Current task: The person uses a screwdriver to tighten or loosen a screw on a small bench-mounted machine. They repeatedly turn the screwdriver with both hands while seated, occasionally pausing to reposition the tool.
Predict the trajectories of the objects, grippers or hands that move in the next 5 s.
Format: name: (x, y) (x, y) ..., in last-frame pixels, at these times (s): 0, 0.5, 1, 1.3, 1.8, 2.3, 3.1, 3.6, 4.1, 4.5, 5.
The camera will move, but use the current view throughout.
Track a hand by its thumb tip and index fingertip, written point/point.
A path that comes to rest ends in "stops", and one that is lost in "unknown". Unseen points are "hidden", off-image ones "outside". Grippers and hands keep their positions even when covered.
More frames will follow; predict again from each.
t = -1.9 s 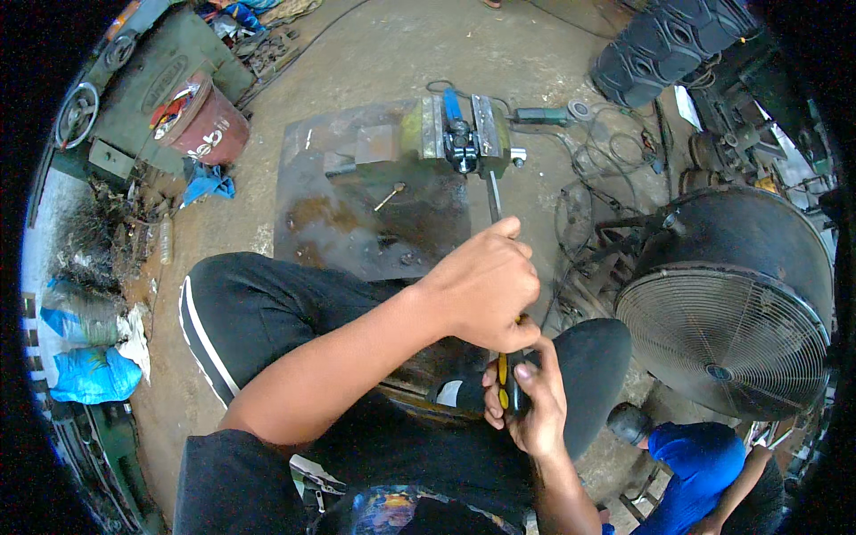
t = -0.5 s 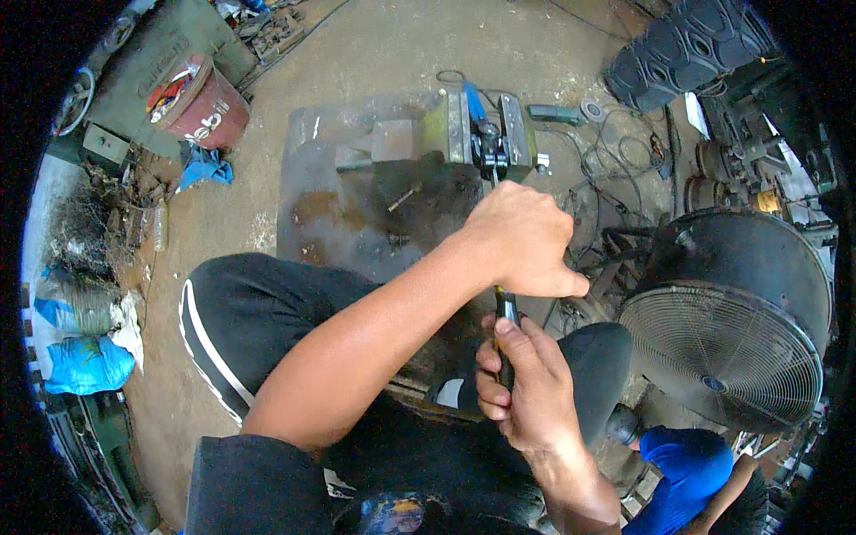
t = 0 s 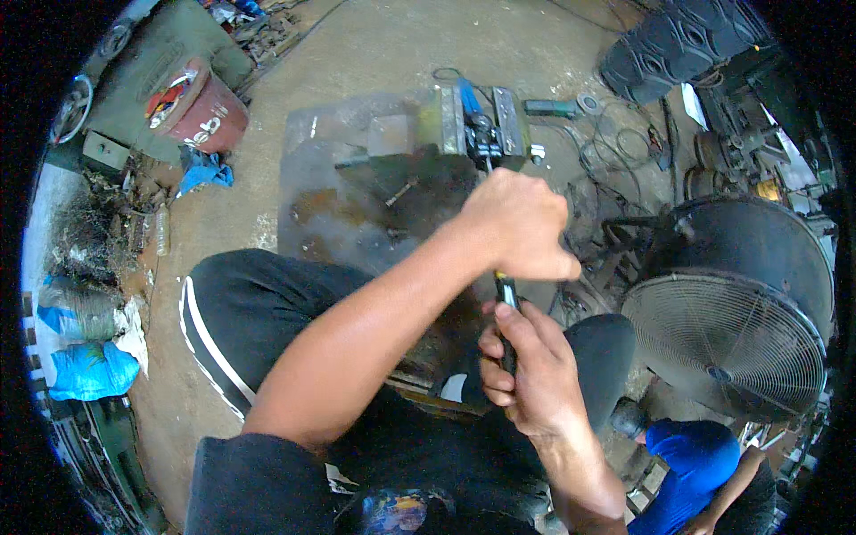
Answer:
long screwdriver-like tool with black and yellow handle: (502, 272) (499, 276) (498, 271) (501, 276) (500, 276) (498, 277) (490, 353) (514, 331) (513, 337) (509, 335) (499, 335)
left hand: (564, 276)/(530, 247) (557, 267)/(532, 240) (547, 262)/(523, 241) (551, 268)/(529, 247) (549, 265)/(529, 245) (545, 266)/(526, 246) (532, 355)/(516, 334) (529, 274)/(513, 248) (524, 254)/(504, 224) (531, 257)/(508, 225) (521, 256)/(511, 230)
right hand: (506, 317)/(486, 323) (507, 316)/(485, 320) (502, 313)/(483, 321) (501, 315)/(480, 325) (498, 317)/(483, 329) (495, 319)/(485, 334) (478, 387)/(478, 396) (489, 365)/(494, 367) (489, 370)/(496, 371) (486, 369)/(494, 369) (484, 370)/(487, 370)

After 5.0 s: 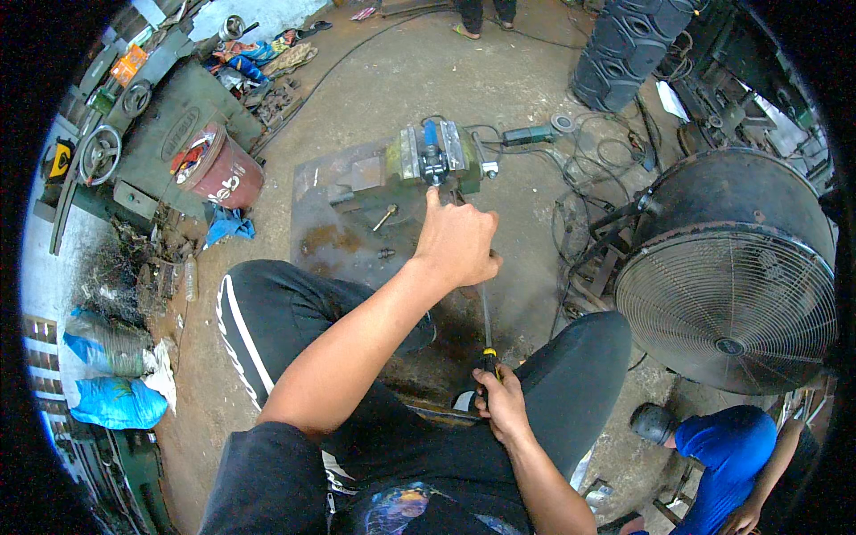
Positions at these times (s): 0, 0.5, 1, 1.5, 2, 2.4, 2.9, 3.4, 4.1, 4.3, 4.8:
long screwdriver-like tool with black and yellow handle: (488, 338) (493, 339) (494, 340) (492, 333) (497, 313) (482, 292) (475, 280) (475, 277) (466, 267) (460, 275) (461, 267)
left hand: (488, 257)/(476, 237) (505, 250)/(491, 223) (502, 251)/(490, 227) (494, 284)/(477, 269) (495, 243)/(493, 262) (471, 210)/(475, 225) (464, 199)/(451, 198) (460, 195)/(456, 196) (453, 181)/(465, 198) stops
right hand: (476, 372)/(482, 373) (479, 373)/(487, 373) (482, 371)/(488, 370) (495, 372)/(495, 369) (495, 358)/(507, 350) (489, 321)/(478, 337) (485, 306)/(471, 328) (481, 307)/(471, 329) (464, 291)/(455, 316) (457, 291)/(449, 318) (461, 286)/(454, 314)

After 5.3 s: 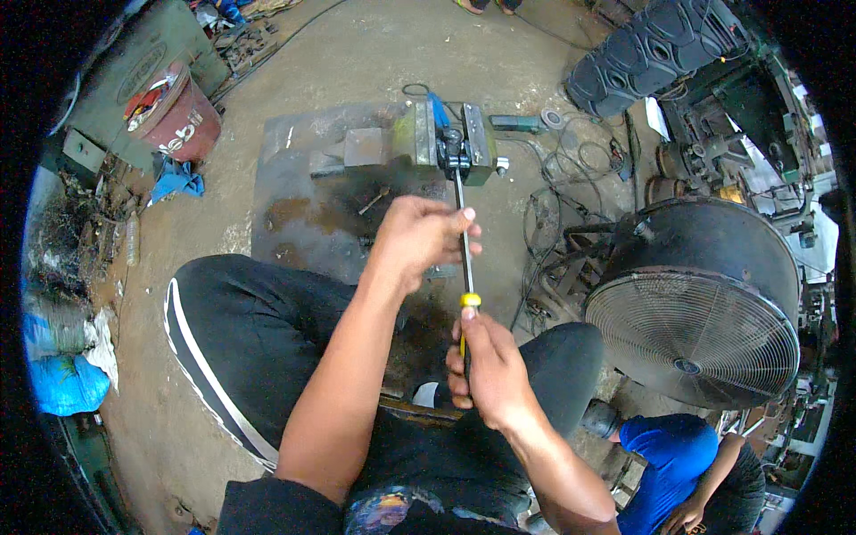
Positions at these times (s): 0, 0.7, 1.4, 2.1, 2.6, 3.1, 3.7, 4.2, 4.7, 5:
long screwdriver-like tool with black and yellow handle: (468, 281) (460, 272) (496, 298) (469, 308) (476, 320) stops
left hand: (473, 210)/(471, 221) (466, 203)/(466, 215) (193, 247)/(191, 236) (304, 345)/(272, 301) (172, 347)/(240, 324) outside outside outside outside outside
right hand: (465, 304)/(455, 335) (456, 295)/(448, 328) (481, 312)/(479, 324) (461, 323)/(468, 327) (467, 330)/(477, 333) stops

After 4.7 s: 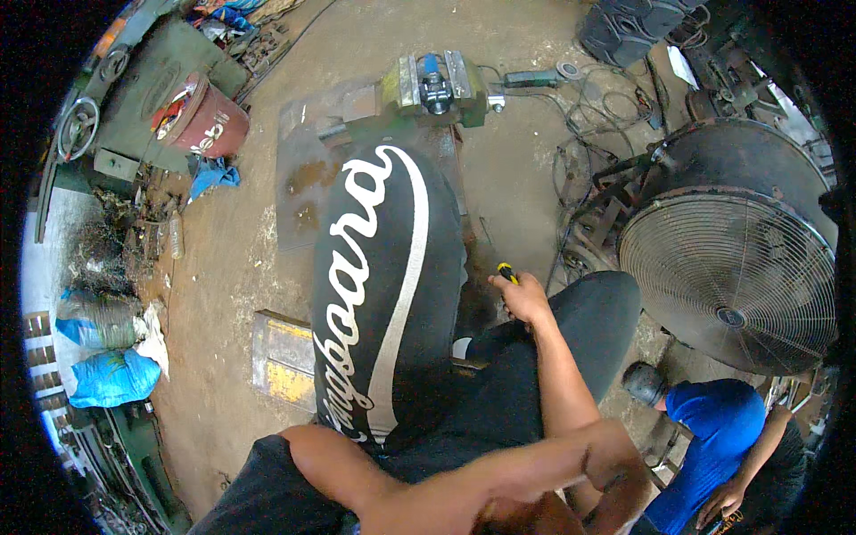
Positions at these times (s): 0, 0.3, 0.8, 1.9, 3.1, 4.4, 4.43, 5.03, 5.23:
long screwdriver-like tool with black and yellow handle: (502, 263) (501, 265) (503, 266) (503, 266) (503, 267) (508, 248) (506, 249) (497, 238) (488, 238)
left hand: outside outside/(465, 527) (386, 295)/(333, 230) outside (471, 525)/outside (201, 245)/(193, 260) (199, 248)/(182, 272) (207, 243)/(196, 225) (207, 246)/(195, 228)
right hand: (490, 279)/(506, 287) (490, 278)/(506, 283) (492, 282)/(509, 288) (495, 280)/(511, 286) (494, 283)/(512, 287) (495, 258)/(508, 261) (492, 259)/(507, 261) (484, 257)/(500, 262) (476, 259)/(493, 264)

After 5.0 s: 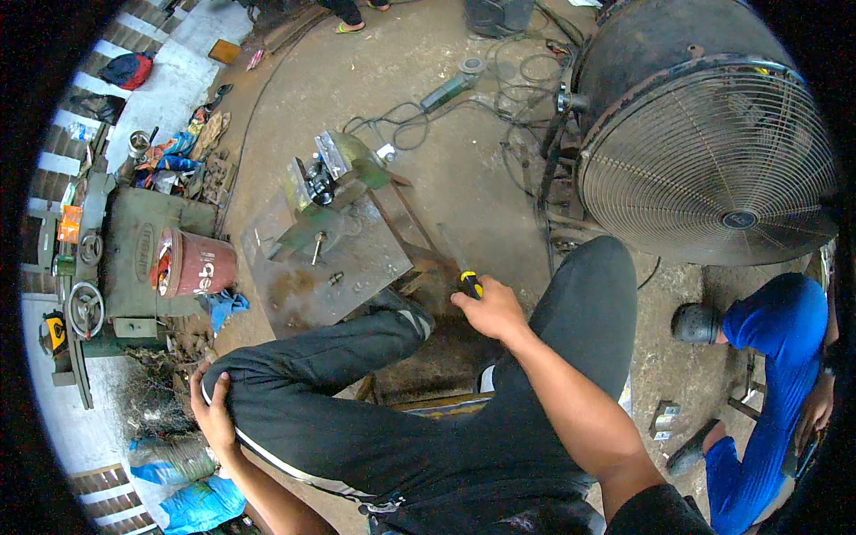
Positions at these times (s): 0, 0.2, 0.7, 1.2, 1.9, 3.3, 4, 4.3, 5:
long screwdriver-like tool with black and yellow handle: (463, 269) (455, 273) (442, 308) (410, 280) (402, 271) (388, 271) (382, 261) (384, 269) (379, 264)
left hand: (221, 377)/(209, 366) (222, 379)/(210, 367) (393, 334)/(382, 310) (466, 252)/(439, 230) (454, 245)/(425, 230) (435, 246)/(417, 226) (429, 238)/(407, 221) (434, 235)/(415, 208) (433, 228)/(408, 203)
right hand: (455, 294)/(479, 289) (449, 299)/(474, 293) (452, 336)/(447, 347) (421, 306)/(416, 324) (404, 293)/(401, 315) (385, 300)/(388, 318) (381, 291)/(384, 310) (383, 303)/(388, 323) (375, 291)/(380, 311)

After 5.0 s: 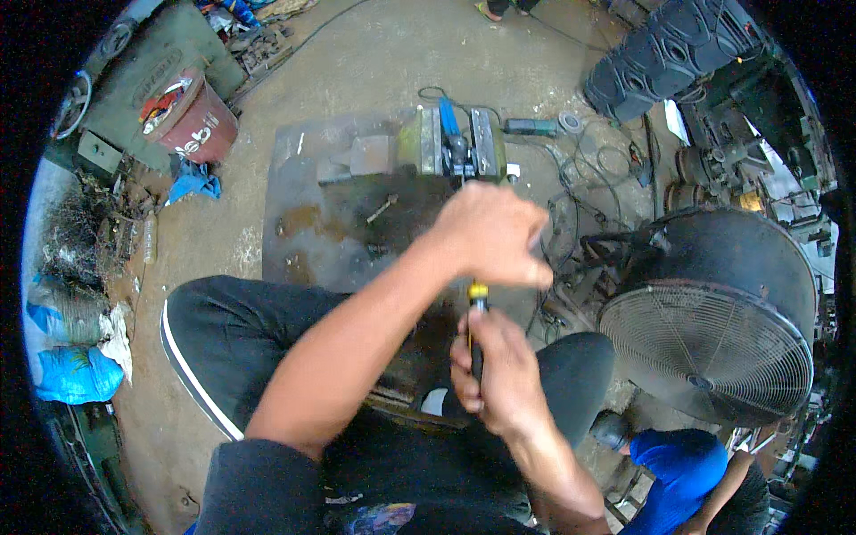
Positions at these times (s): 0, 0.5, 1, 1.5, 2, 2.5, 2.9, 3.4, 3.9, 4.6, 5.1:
long screwdriver-like tool with black and yellow handle: (476, 282) (473, 288) (469, 295) (471, 298) (468, 365) (487, 342) (495, 344) (490, 346) (483, 327) (480, 305) (474, 299)
left hand: (537, 279)/(521, 239) (525, 290)/(510, 253) (524, 291)/(506, 258) (522, 294)/(505, 261) (526, 359)/(515, 340) (471, 298)/(460, 276) (467, 267)/(464, 221) (477, 284)/(476, 239) (518, 331)/(480, 321) (496, 316)/(475, 299) (492, 304)/(469, 287)
right hand: (479, 315)/(464, 332) (470, 321)/(456, 337) (462, 320)/(448, 340) (466, 317)/(449, 336) (472, 387)/(456, 398) (477, 362)/(473, 366) (478, 365)/(479, 370) (481, 368)/(477, 373) (476, 382)/(497, 358) (466, 372)/(493, 335) (477, 345)/(466, 345)

